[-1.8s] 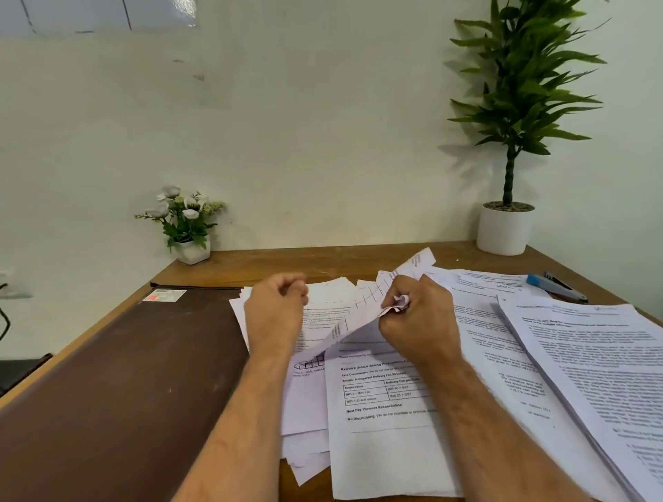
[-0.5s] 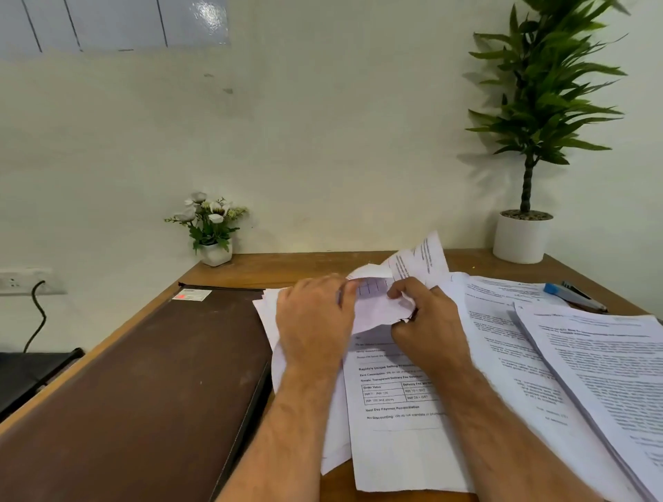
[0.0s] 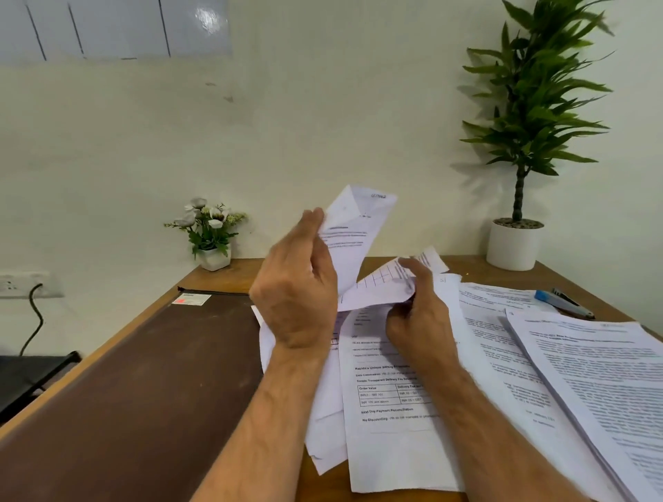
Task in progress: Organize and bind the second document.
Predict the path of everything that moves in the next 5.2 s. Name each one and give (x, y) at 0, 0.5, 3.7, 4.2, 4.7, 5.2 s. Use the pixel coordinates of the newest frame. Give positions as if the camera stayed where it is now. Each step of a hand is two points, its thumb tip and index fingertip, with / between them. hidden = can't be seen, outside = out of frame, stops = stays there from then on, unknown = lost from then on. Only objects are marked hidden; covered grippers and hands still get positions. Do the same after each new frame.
bunch of printed sheets with fee table: (394, 391) (359, 251) (377, 389) (381, 372) (409, 413) (392, 438)
loose printed sheets with grid diagram: (323, 404) (323, 404) (323, 404) (323, 404) (323, 404) (302, 339)
printed sheet with short text lines: (350, 238) (354, 108) hidden hidden hidden hidden
left hand: (310, 228)/(310, 208) (335, 66)/(330, 83) (337, 330)/(327, 302) (327, 319)/(337, 317) (348, 328)/(343, 300) (308, 330)/(271, 304)
right hand: (398, 308)/(396, 262) (396, 122)/(393, 121) (397, 294)/(409, 288) (401, 325)/(420, 315) (409, 316)/(404, 267) (376, 325)/(365, 325)

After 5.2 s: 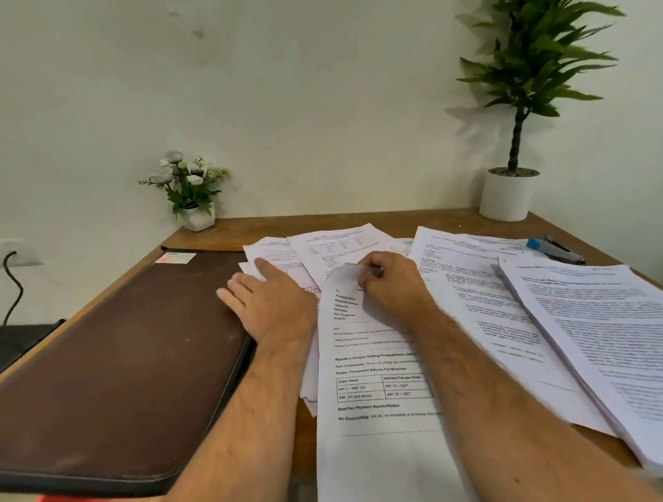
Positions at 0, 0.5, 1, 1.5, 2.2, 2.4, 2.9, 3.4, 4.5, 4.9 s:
loose printed sheets with grid diagram: (290, 285) (302, 300) (308, 308) (309, 299) (312, 305) (301, 294) (306, 298) (313, 299) (314, 298) (316, 272)
printed sheet with handwritten notes: (337, 252) (347, 238) (345, 249) (345, 243) (359, 236) (383, 234) (382, 236) (390, 230) (395, 226) (395, 224)
left hand: (299, 285)/(259, 260) (279, 261)/(265, 249) (297, 283)/(248, 257) (281, 261)/(272, 239) (298, 260)/(289, 249) (255, 264)/(241, 245) (264, 252)/(264, 252) (295, 268)/(304, 279) (313, 260)/(318, 285) (295, 259)/(264, 222)
right hand: (368, 277)/(358, 277) (367, 276)/(358, 277) (367, 277)/(358, 277) (366, 279)/(357, 278) (358, 276)/(336, 263) (363, 272)/(350, 262) (364, 272)/(350, 261) (363, 272)/(347, 245) (362, 269)/(354, 244) (369, 281)/(356, 252)

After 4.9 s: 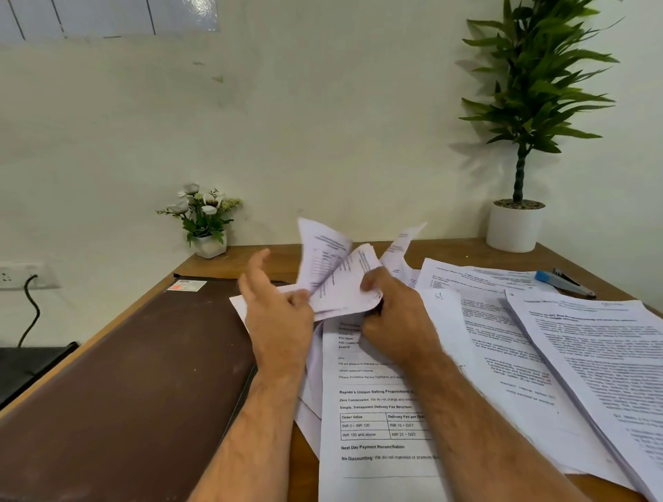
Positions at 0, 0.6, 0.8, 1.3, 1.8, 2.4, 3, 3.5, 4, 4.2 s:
bunch of printed sheets with fee table: (385, 414) (388, 416) (366, 410) (352, 405) (381, 397) (379, 399) (377, 398) (376, 385) (403, 275) (426, 354)
loose printed sheets with grid diagram: (319, 311) (305, 317) (272, 323) (181, 329) (265, 322) (308, 322) stops
printed sheet with handwritten notes: (400, 257) (401, 258) (386, 258) (375, 266) (363, 274) (363, 274) (335, 257) (346, 245) (294, 278) (366, 372)
left hand: (301, 290)/(273, 254) (284, 318)/(241, 279) (245, 294)/(219, 256) (273, 271)/(293, 228) (353, 308)/(331, 296) (350, 305)/(347, 306) (311, 287)/(310, 278) (322, 244)/(324, 274) (328, 119)/(350, 121) (375, 232)/(375, 211)
right hand: (374, 313)/(361, 285) (366, 319)/(362, 306) (343, 313)/(336, 298) (355, 283)/(342, 266) (401, 313)/(387, 300) (388, 301)/(382, 302) (379, 304)/(379, 301) (386, 274)/(381, 269) (392, 102)/(391, 41) (380, 215)/(384, 171)

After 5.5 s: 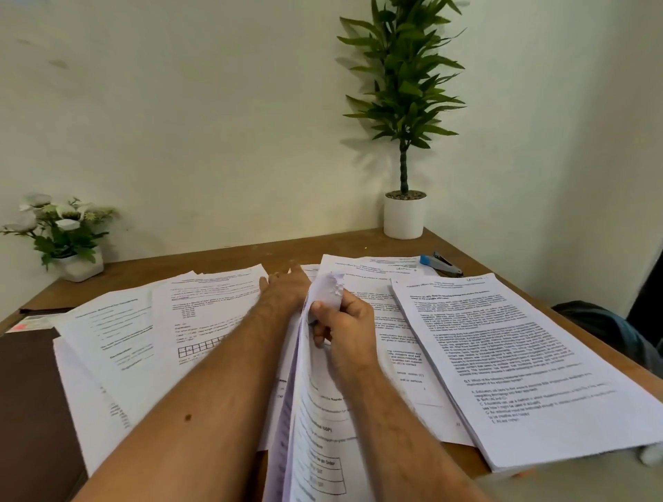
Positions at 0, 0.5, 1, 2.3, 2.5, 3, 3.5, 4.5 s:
bunch of printed sheets with fee table: (323, 414) (321, 407) (305, 411) (289, 422) (284, 424) (282, 417) (285, 402) (284, 399)
printed sheet numbered 53: hidden (309, 255) (297, 249) (249, 300) (250, 299) (248, 297) (273, 269) (252, 330)
left hand: (318, 290)/(292, 269) (311, 278)/(301, 275) (303, 268)/(293, 267) (250, 288)/(254, 284) (230, 263)/(280, 293) (245, 292)/(247, 283) (232, 275)/(231, 266) (247, 295)/(221, 289)
right hand: (311, 310)/(308, 308) (309, 309)/(306, 309) (294, 308)/(291, 308) (279, 314)/(286, 287) (266, 325)/(291, 320) (266, 323)/(261, 325) (265, 313)/(262, 319) (276, 328)/(273, 316)

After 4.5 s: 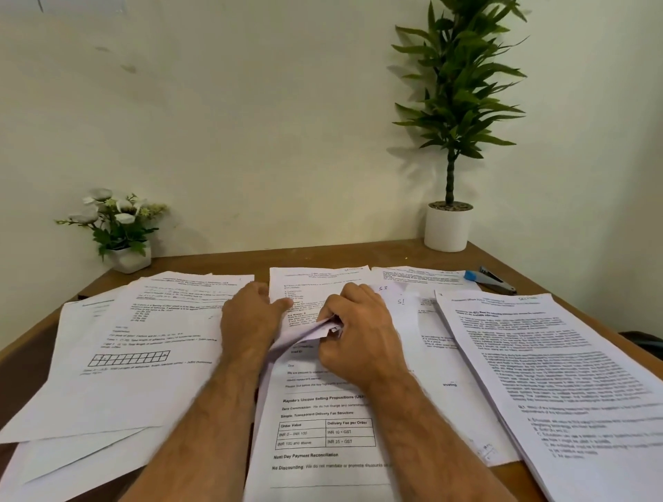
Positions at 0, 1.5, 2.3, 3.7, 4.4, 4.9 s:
printed sheet with triangle diagram: hidden (317, 293) (244, 306) hidden hidden hidden
left hand: (290, 298)/(264, 290) (304, 296)/(280, 281) (318, 301)/(302, 272) (269, 292)/(251, 283) (307, 309)/(333, 292) (298, 299)/(276, 283)
right hand: (326, 334)/(322, 321) (331, 326)/(343, 318) (344, 320)/(353, 313) (330, 326)/(349, 318) (343, 321)/(346, 291) (335, 321)/(350, 317)

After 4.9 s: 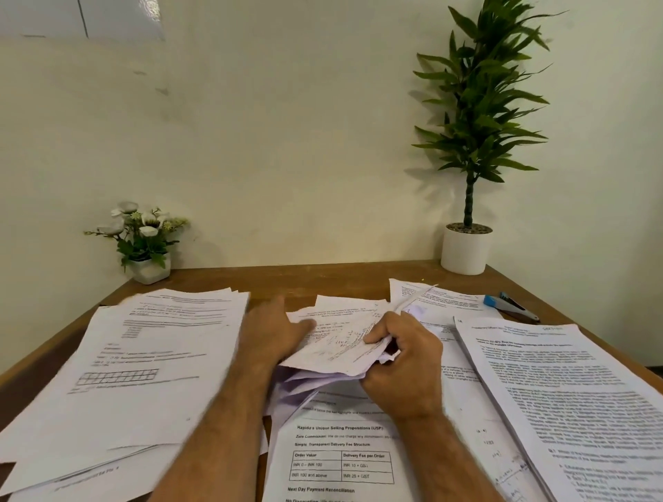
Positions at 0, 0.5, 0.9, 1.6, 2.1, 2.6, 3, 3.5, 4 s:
bunch of printed sheets with fee table: (342, 437) (342, 433) (343, 431) (343, 435) (342, 437) (340, 436) (343, 413) (306, 268) (328, 369)
printed sheet with paragraphs: hidden hidden hidden (320, 300) (296, 314) (289, 308) (271, 250) (278, 67) (263, 189)
left hand: (313, 318)/(291, 300) (329, 350)/(345, 336) (321, 305)/(316, 302) (295, 309)/(289, 294) (262, 311)/(243, 294) (246, 290)/(240, 291) (216, 253)/(230, 268) (205, 40)/(216, 1) (252, 213)/(269, 221)
right hand: (353, 346)/(368, 342) (353, 331)/(382, 280) (371, 333)/(367, 330) (367, 325)/(364, 326) (364, 340)/(347, 335) (353, 341)/(345, 330) (347, 327)/(373, 267) (343, 153)/(348, 136) (338, 197)/(314, 179)

